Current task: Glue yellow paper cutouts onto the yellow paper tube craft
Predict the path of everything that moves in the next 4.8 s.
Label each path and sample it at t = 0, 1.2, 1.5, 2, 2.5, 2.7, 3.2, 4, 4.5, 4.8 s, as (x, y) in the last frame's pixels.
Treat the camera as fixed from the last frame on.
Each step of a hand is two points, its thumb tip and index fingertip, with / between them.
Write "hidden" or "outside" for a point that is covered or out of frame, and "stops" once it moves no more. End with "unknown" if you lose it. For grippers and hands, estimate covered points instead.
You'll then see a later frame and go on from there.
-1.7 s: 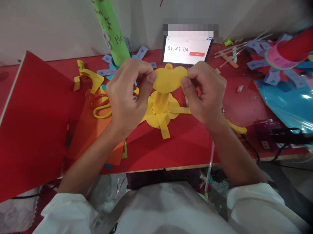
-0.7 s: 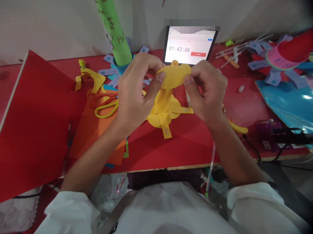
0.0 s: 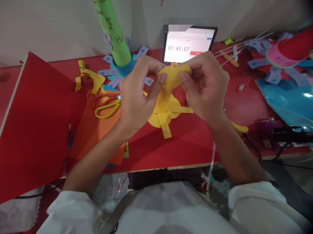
left hand: (171, 76)/(165, 79) (167, 70)/(159, 82) (173, 71)/(159, 82) (174, 70)/(163, 76) (170, 70)/(166, 78) (171, 69)/(167, 80) (132, 93)/(141, 91) (142, 108)/(147, 107) (144, 110)/(149, 109) (167, 146)/(171, 120)
right hand: (178, 75)/(182, 81) (180, 72)/(179, 82) (178, 74)/(181, 83) (178, 79)/(178, 78) (177, 71)/(179, 79) (177, 71)/(180, 78) (214, 70)/(210, 81) (210, 76)/(205, 87) (193, 105)/(204, 113) (157, 135)/(162, 139)

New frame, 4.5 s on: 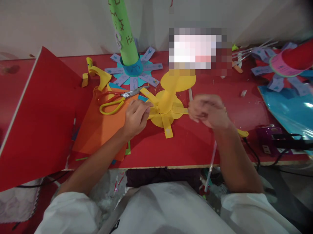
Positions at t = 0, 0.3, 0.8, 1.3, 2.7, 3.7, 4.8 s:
curved yellow paper strip: (102, 76) (102, 76) (102, 76) (103, 75) (113, 72) (161, 110) (179, 100)
left hand: (149, 109)/(153, 108) (169, 144)/(175, 119) (155, 119)/(153, 120) (107, 86)/(106, 83) (108, 77)/(103, 80) (150, 121)/(153, 102) (136, 96)/(134, 94)
right hand: (197, 106)/(207, 115) (160, 133)/(164, 138) (161, 130)/(154, 117) (169, 115)/(166, 119) (164, 120)/(163, 124) (168, 121)/(170, 124) (206, 97)/(206, 104)

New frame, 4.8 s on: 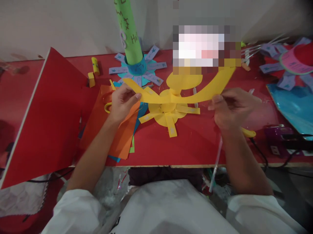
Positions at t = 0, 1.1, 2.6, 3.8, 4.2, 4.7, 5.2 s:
yellow paper tube craft with spoked base: (171, 99) (171, 99) (166, 102) (183, 80) (176, 91) stops
yellow oval paper cutout: (184, 79) (184, 79) (177, 82) (224, 33) (193, 69) stops
curved yellow paper strip: (183, 98) (180, 97) (178, 100) (166, 83) (162, 92) (163, 93) (162, 95)
left hand: (141, 95)/(138, 93) (163, 98)/(163, 95) (168, 95)/(160, 88) (165, 88)/(163, 84) (160, 98)/(159, 98) (161, 96)/(159, 97) (168, 100)/(163, 97)
right hand: (212, 95)/(211, 102) (182, 93)/(182, 95) (178, 101)/(175, 89) (181, 92)/(176, 80) (174, 103)/(174, 89) (168, 107)/(170, 83) (166, 103)/(168, 89)

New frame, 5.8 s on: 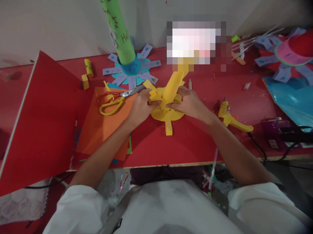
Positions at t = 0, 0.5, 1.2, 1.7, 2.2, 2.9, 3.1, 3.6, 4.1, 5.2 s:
yellow paper tube craft with spoked base: (170, 90) (169, 91) (169, 91) (169, 92) (168, 92) (171, 91) (171, 91) (172, 91) (174, 89) (185, 84)
yellow oval paper cutout: (185, 66) (183, 65) (181, 65) (181, 66) (181, 66) (185, 69) (186, 69) (185, 66) (191, 70) (233, 63)
curved yellow paper strip: (156, 96) (156, 95) (156, 97) (156, 98) (155, 97) (156, 96) (157, 97) (159, 97) (162, 101) (185, 107)
left hand: (159, 100)/(158, 99) (156, 100)/(156, 100) (157, 102)/(159, 96) (159, 101)/(160, 97) (157, 101)/(159, 98) (159, 99)/(151, 105) (160, 98)/(151, 105) (158, 101)/(153, 106) (162, 103)/(159, 108) (174, 106)/(171, 107)
right hand: (163, 106)/(164, 94) (173, 95)/(169, 93) (170, 93)/(168, 93) (171, 97)/(168, 94) unknown

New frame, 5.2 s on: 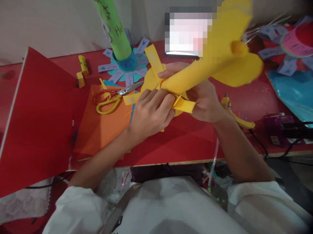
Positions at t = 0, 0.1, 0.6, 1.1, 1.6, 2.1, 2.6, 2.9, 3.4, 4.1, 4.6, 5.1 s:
yellow paper tube craft with spoked base: (183, 79) (174, 81) (169, 84) (168, 85) (169, 85) (168, 85) (169, 87) (170, 87) (170, 87) (168, 87) stops
yellow oval paper cutout: (235, 55) (203, 58) (186, 54) (186, 53) (186, 51) (184, 55) (184, 58) (188, 57) (190, 53) (186, 58) (182, 59) (181, 56)
curved yellow paper strip: (183, 105) (175, 98) (165, 93) (171, 97) (173, 101) (172, 102) (171, 102) (172, 103) (171, 104) stops
left hand: (172, 104)/(169, 105) (167, 102)/(167, 103) (164, 99)/(163, 103) (168, 99)/(164, 103) (161, 96)/(162, 99) (160, 97)/(162, 101) (160, 98)/(162, 100) (160, 100)/(164, 99) (167, 97)/(166, 92) (159, 100)/(159, 101) (165, 101)/(162, 101) (167, 102)/(160, 86)
right hand: (167, 104)/(162, 75) (165, 103)/(156, 77) (178, 91)/(182, 94) (173, 92)/(180, 101) (177, 92)/(180, 94) (177, 98)/(180, 98) (173, 98)/(177, 97) (171, 100)/(177, 97) (170, 103)/(174, 100) (170, 103)/(173, 99) (171, 104)/(170, 101) (168, 104)/(173, 92)

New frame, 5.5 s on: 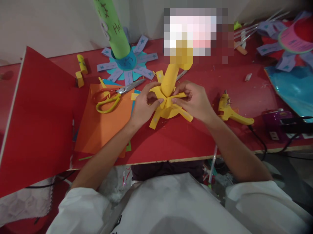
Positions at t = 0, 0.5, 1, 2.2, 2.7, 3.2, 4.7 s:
yellow paper tube craft with spoked base: (168, 84) (164, 84) (165, 82) hidden (93, 83) stops
yellow oval paper cutout: (184, 55) (176, 50) (177, 58) hidden (50, 40) stops
curved yellow paper strip: (169, 101) (172, 98) (195, 73) (176, 92) (177, 102) (189, 92) (186, 85)
left hand: (167, 98)/(159, 86) (158, 92)/(152, 80) (167, 93)/(161, 68) unknown
right hand: (167, 101)/(175, 96) (171, 97)/(179, 93) (202, 69)/(210, 70) (183, 86)/(188, 82) (179, 91)/(183, 85) (194, 74)/(197, 77) (190, 88)/(186, 85)

